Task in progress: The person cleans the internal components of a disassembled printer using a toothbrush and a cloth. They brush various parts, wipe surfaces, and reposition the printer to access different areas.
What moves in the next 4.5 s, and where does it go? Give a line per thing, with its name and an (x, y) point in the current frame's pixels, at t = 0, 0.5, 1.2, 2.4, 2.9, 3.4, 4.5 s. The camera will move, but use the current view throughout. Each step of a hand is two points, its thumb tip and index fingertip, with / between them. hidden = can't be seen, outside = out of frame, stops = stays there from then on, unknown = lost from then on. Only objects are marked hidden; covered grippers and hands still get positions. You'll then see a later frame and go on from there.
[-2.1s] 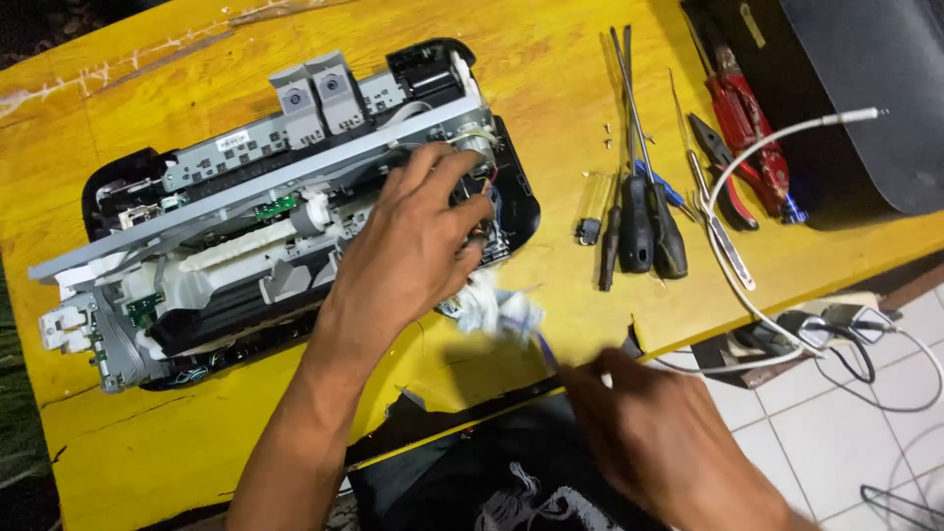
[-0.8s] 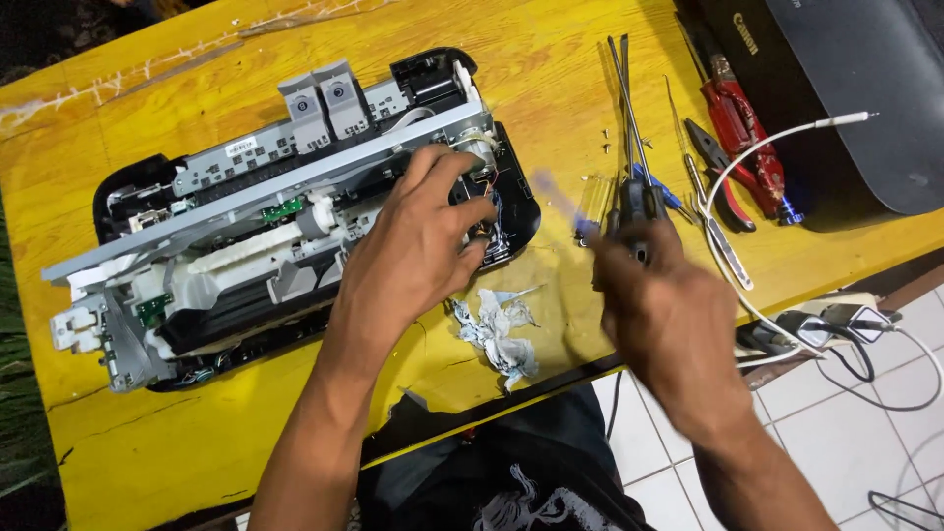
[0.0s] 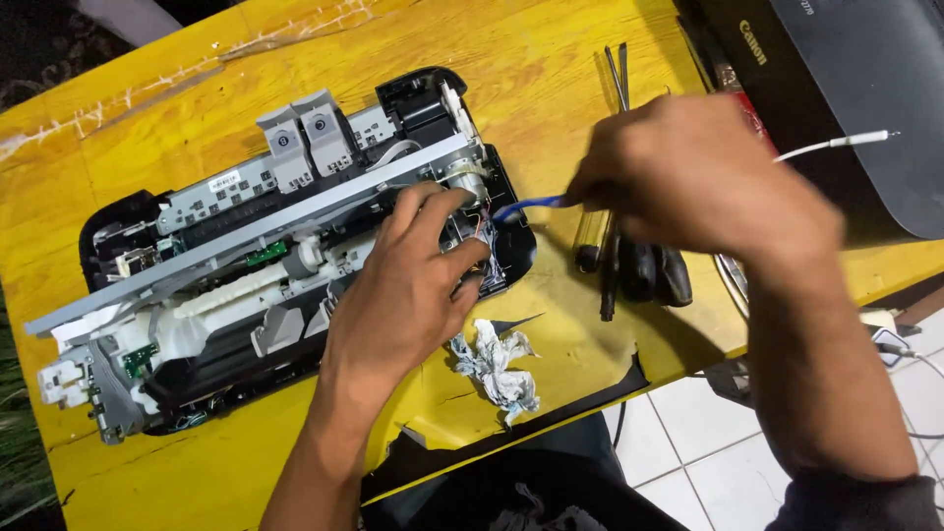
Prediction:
blue toothbrush: (552, 202) (542, 195) (528, 229) (569, 345) (574, 313) (571, 312) (558, 270)
left hand: (481, 285)/(482, 250) (477, 284)/(479, 245) (470, 286)/(470, 252) (470, 289)/(479, 251) (477, 287)/(491, 270) (479, 265)/(496, 261) (481, 289)/(495, 267)
right hand: (627, 189)/(574, 188) (600, 159)/(558, 174) (556, 238)/(584, 264) (605, 368)/(581, 346) (594, 359)/(597, 341) (591, 361)/(596, 338) (576, 317)/(571, 291)

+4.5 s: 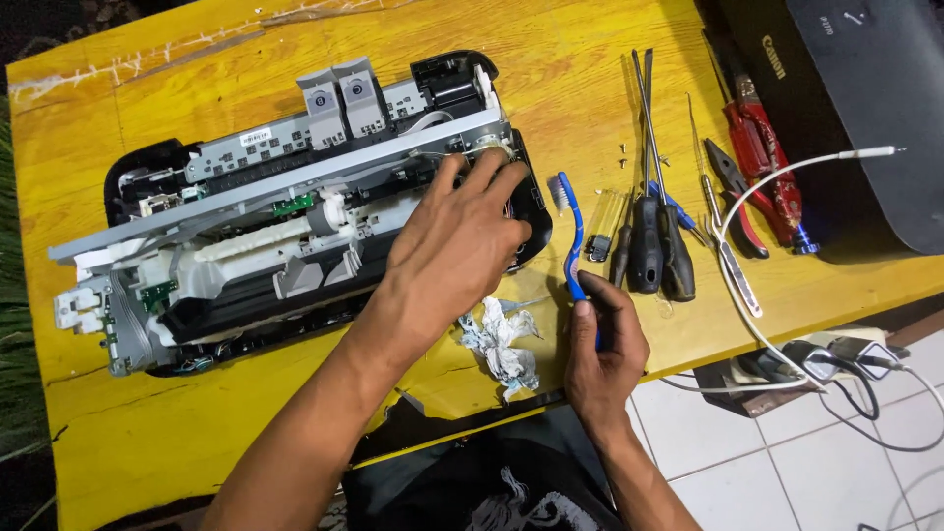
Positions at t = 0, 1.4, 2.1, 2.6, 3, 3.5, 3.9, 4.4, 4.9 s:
blue toothbrush: (575, 254) (504, 336) (559, 327) (529, 300) (511, 288) (494, 301) (490, 271) (557, 169) (450, 265)
disassembled printer: (307, 221) (307, 221) (307, 221) (307, 221) (297, 211) (284, 226) (293, 235) (342, 232) (335, 234)
left hand: (499, 266)/(516, 245) (200, 472)/(209, 452) (50, 386)/(17, 363) (107, 376)/(130, 346) (98, 383)/(129, 353) (95, 388)/(126, 367) (186, 434)/(171, 404) (281, 440)/(251, 430) (114, 431)/(91, 392)
right hand: (588, 301)/(586, 275) (542, 351)/(528, 344) (545, 344)/(543, 353) (507, 285)/(526, 239) (479, 272)/(505, 228) (459, 293)/(485, 248) (454, 253)/(479, 212) (529, 167)/(531, 136) (422, 333)/(447, 280)

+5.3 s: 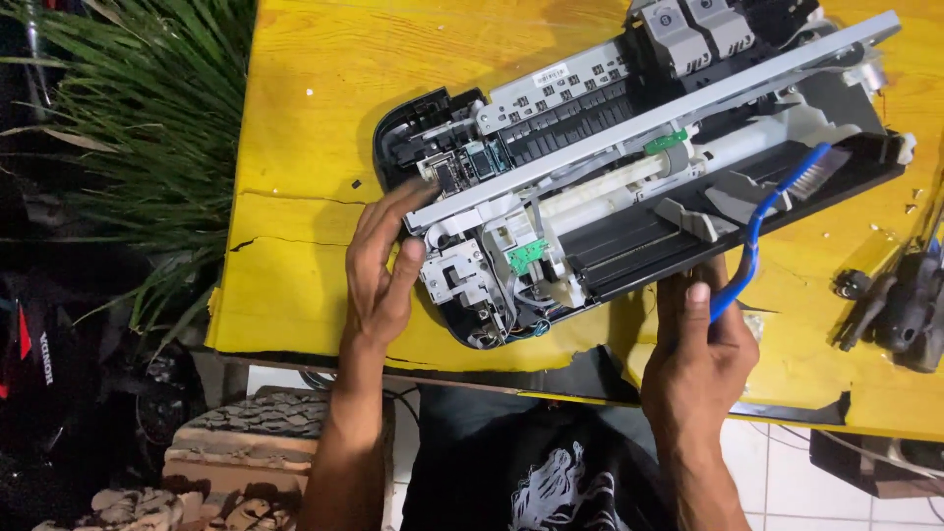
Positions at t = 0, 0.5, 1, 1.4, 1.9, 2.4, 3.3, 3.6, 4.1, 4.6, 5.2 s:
blue toothbrush: (754, 233) (798, 144) (794, 104) (784, 125) (810, 278) (728, 293) (712, 278) (718, 283) (715, 287) stops
disassembled printer: (634, 174) (617, 151) (619, 141) (633, 153) (607, 251) stops
left hand: (412, 249)/(431, 191) (477, 302)/(471, 245) (536, 359)/(530, 286) (559, 362)/(537, 297) (546, 352)/(542, 304) (569, 359)/(553, 332) (647, 412)/(585, 322) (665, 412)/(601, 319) (659, 411)/(601, 322) (654, 401)/(596, 318) (650, 417)/(591, 339)
right hand: (698, 287)/(704, 244) (742, 201)/(714, 178) (756, 129)/(721, 164) (749, 162)/(725, 129) (746, 321)/(738, 283) (686, 345)/(696, 325) (683, 338)/(681, 329) (683, 335)/(679, 330) (681, 341)/(676, 342) (684, 344)/(679, 336) (693, 351)/(685, 334)

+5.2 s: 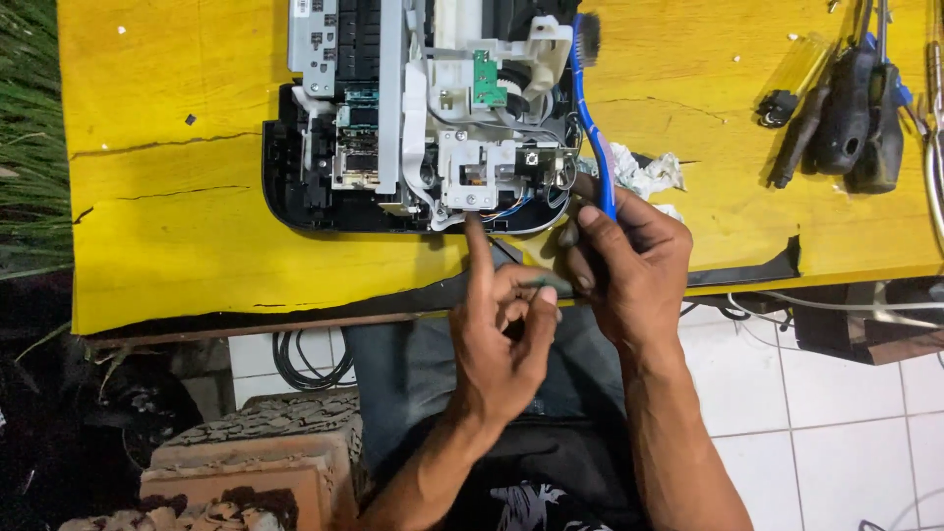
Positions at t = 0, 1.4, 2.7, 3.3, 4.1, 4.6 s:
blue toothbrush: (588, 125) (581, 129) (588, 125) (587, 128) (666, 240) (609, 228)
left hand: (542, 294)/(462, 220) (537, 311)/(550, 182) (575, 325)/(524, 197) (543, 331)/(520, 240) (477, 288)/(492, 222) (477, 286)/(487, 219)
right hand: (580, 206)/(573, 191) (584, 207)/(576, 226) (585, 209)/(577, 195) (584, 216)/(576, 195) (717, 299)/(712, 259) (733, 260)/(646, 216)

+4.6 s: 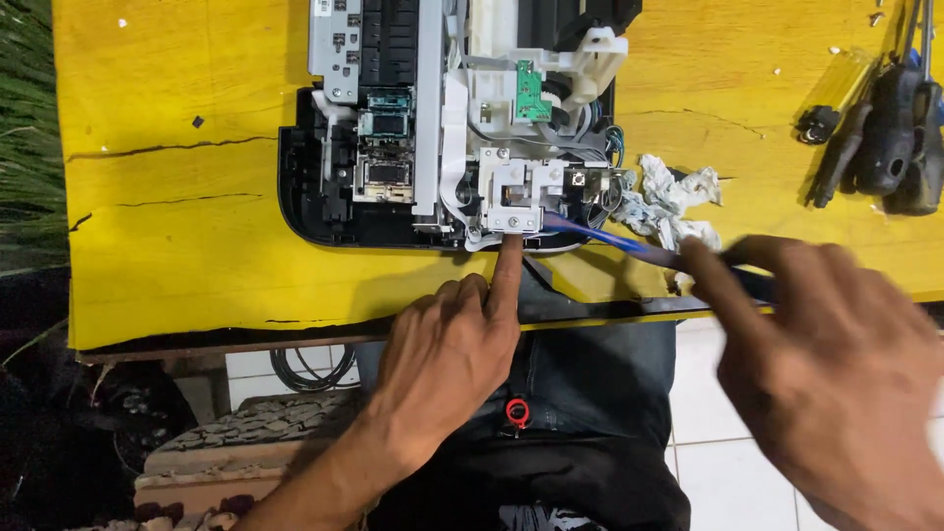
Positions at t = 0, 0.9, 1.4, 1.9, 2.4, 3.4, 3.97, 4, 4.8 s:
blue toothbrush: (649, 252) (706, 257) (727, 228) (715, 132) (703, 142) stops
left hand: (500, 304)/(514, 235) (481, 286)/(469, 262) (444, 240)/(448, 228) (445, 238)/(449, 235) (437, 257)/(448, 234) (441, 248)/(442, 203) (441, 234)/(445, 203) (440, 235)/(446, 203) (474, 263)/(445, 203)
right hand: (780, 291)/(688, 240) (714, 326)/(707, 307) (710, 294)/(720, 271) (745, 187)/(746, 155) (487, 270)/(490, 238) (520, 253)/(534, 229) (503, 262)/(520, 267) (503, 264)/(522, 269) (493, 284)/(524, 273)

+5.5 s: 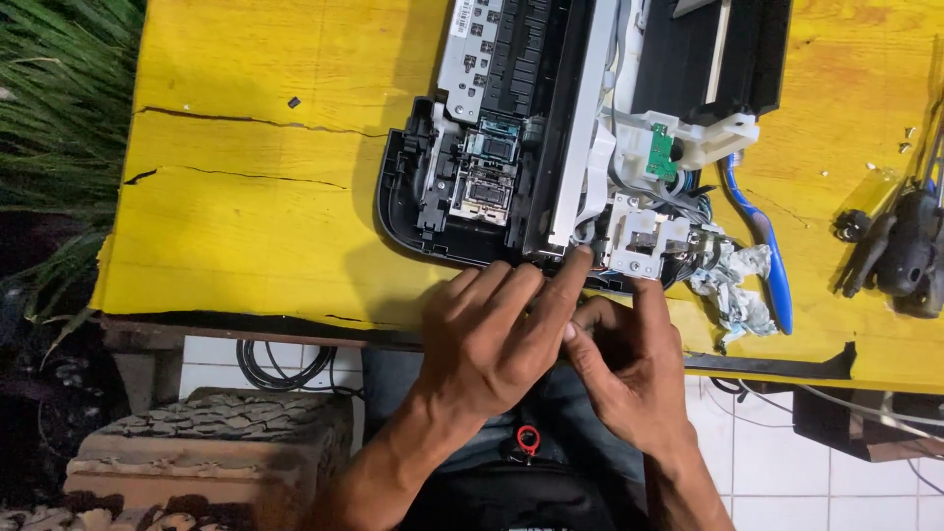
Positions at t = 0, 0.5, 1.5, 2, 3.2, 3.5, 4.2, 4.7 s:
left hand: (597, 285)/(586, 251) (613, 290)/(588, 244) (568, 265)/(576, 273) (567, 277)/(595, 271) (574, 268)/(584, 279) (578, 267)/(594, 273) (591, 302)/(587, 257) (582, 305)/(582, 254)
right hand: (566, 331)/(600, 291) (567, 330)/(605, 318) (597, 328)/(595, 284) (598, 294)/(603, 286) (621, 319)/(618, 318) (643, 295)/(643, 281) (610, 279)/(614, 302) (611, 280)/(619, 296)

